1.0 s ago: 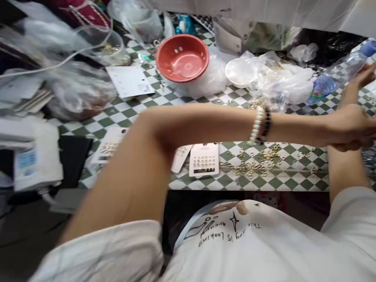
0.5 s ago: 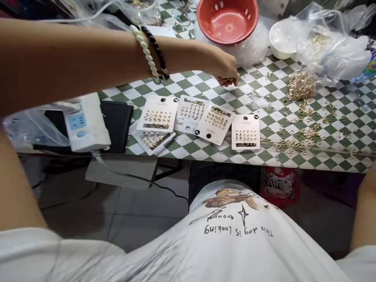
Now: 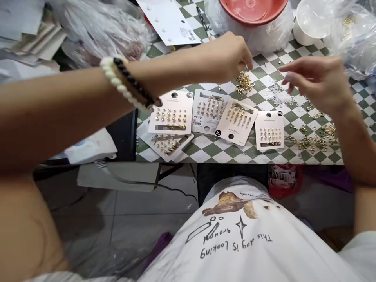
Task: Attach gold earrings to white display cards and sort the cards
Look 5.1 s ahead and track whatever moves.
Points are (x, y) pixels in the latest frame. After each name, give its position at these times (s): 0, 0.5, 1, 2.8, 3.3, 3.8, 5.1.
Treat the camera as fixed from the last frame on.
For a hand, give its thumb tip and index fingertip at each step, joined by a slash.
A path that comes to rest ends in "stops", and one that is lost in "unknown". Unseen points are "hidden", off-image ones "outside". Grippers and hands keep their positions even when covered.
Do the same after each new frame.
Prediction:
white earring display card: (237, 122) (233, 135) stops
gold hoop earring: hidden hidden hidden (250, 78) (256, 95) (263, 113) (246, 128)
left hand: (246, 60)/(249, 67) (231, 124)/(231, 118) (230, 106)/(252, 114) (212, 61)/(221, 74) (213, 64)/(223, 62) (220, 124)/(232, 124) (245, 128)/(245, 129)
right hand: (286, 79)/(282, 71) (249, 91)/(251, 86) (256, 73)/(253, 77) (250, 76)/(253, 77) unknown

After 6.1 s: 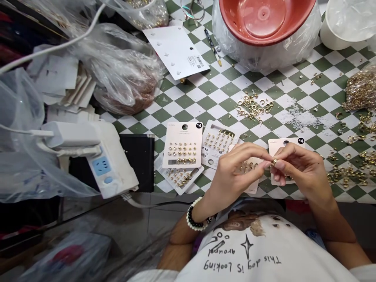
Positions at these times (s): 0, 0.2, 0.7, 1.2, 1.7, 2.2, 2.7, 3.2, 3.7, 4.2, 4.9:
gold hoop earring: (274, 162) (276, 160) (280, 154) (279, 154) (271, 159) (267, 161) (265, 166) (261, 166) (262, 163) (263, 171) (270, 167)
left hand: (272, 163)/(272, 165) (281, 166)/(275, 165) (279, 157)/(279, 158) (279, 156)/(276, 158) (268, 162)/(279, 156) (263, 159)/(271, 155) (266, 167)/(265, 170) (257, 167)/(262, 168) (259, 167)/(262, 166) (263, 176)/(261, 177) (269, 170)/(268, 170)
right hand: (273, 164)/(275, 166) (275, 161)/(279, 164) (281, 154)/(283, 158) (276, 154)/(281, 159) (270, 158)/(276, 160) (268, 159)/(270, 161) (270, 168)/(265, 164) (267, 170)/(261, 165) (267, 165)/(264, 163) (263, 175)/(263, 173) (270, 167)/(275, 167)

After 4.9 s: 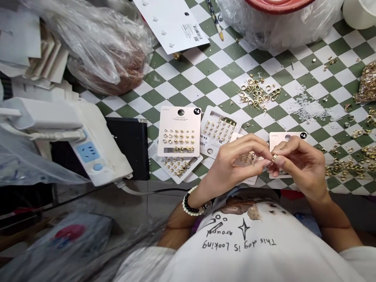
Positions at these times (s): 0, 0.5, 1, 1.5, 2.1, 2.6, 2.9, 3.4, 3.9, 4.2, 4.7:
white earring display card: (284, 144) (284, 144) (284, 144) (284, 144) (284, 144) (284, 144) (284, 144) (284, 144) (284, 144) (295, 158) hidden
gold hoop earring: (274, 158) (290, 155) (331, 165) (329, 162) (324, 164) (325, 162) (324, 162) (322, 151) (344, 163) (323, 174) (331, 197)
left hand: (273, 161)/(273, 162) (296, 165)/(288, 166) (330, 172)/(340, 169) (328, 169)/(353, 167) (322, 166)/(348, 168) (327, 167)/(349, 164) (328, 167)/(333, 160) (318, 150)/(327, 150) (266, 124)/(272, 113) (282, 161)/(277, 140) unknown
right hand: (274, 158)/(279, 159) (291, 157)/(292, 161) (328, 164)/(331, 169) (330, 160)/(330, 162) (327, 163)/(324, 163) (328, 159)/(318, 158) (327, 162)/(318, 158) (325, 159)/(321, 157) (338, 164)/(350, 167) (330, 175)/(349, 176) (331, 205)/(342, 198)

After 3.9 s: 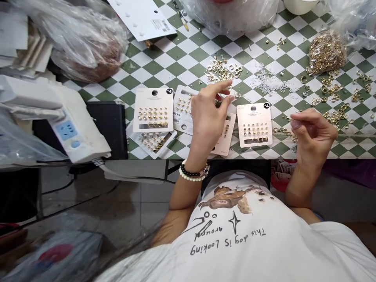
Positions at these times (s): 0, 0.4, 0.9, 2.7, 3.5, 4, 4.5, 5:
white earring display card: (255, 125) (258, 124) hidden (295, 122) (267, 134) (268, 133) (268, 134) (265, 132)
gold hoop earring: (292, 118) (276, 130) (280, 146) (266, 138) hidden hidden hidden hidden
left hand: (230, 100)/(233, 89) (253, 136)/(242, 114) unknown
right hand: (290, 121)/(295, 118) (284, 132)/(292, 124) (281, 153)/(288, 143) (265, 138)/(260, 139) (293, 68)/(293, 66) (288, 43)/(283, 39) (288, 38)/(289, 38) (264, 144)/(259, 146)

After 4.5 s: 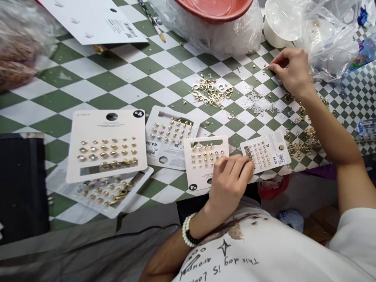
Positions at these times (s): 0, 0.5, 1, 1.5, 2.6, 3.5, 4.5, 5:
right hand: (269, 64)/(270, 64) (266, 165)/(263, 168) (262, 164)/(258, 169) (263, 163)/(259, 169) (274, 111)/(275, 113) (263, 163)/(259, 163) (262, 163)/(258, 164) (260, 162)/(259, 166)

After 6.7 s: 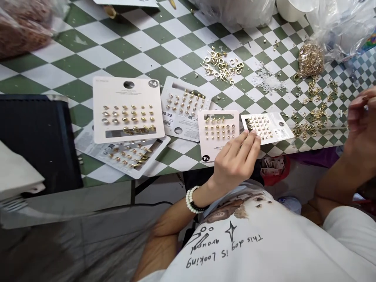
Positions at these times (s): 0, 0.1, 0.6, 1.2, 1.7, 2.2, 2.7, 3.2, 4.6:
white earring display card: (268, 128) (267, 127) (285, 85) (291, 84) (287, 84) (284, 82) (291, 104) (274, 122) (264, 122)
gold hoop earring: (320, 99) (342, 113) (288, 130) (269, 126) (266, 125) (267, 126) (266, 131) hidden hidden
left hand: (254, 144)/(261, 139) (262, 149)/(260, 143) (256, 121)/(261, 118) (266, 126)/(264, 120) (264, 127)/(261, 121) (265, 129)/(263, 123) (263, 136)/(271, 130) (257, 141)/(262, 139) (257, 137)/(257, 139)
right hand: (365, 103)/(359, 105) (349, 116)/(343, 115) (298, 130)/(298, 134) (273, 127)/(271, 133) (269, 127)/(270, 134) (269, 127)/(271, 135) (268, 132)/(265, 135) (295, 98)/(295, 93) (267, 140)/(265, 141)

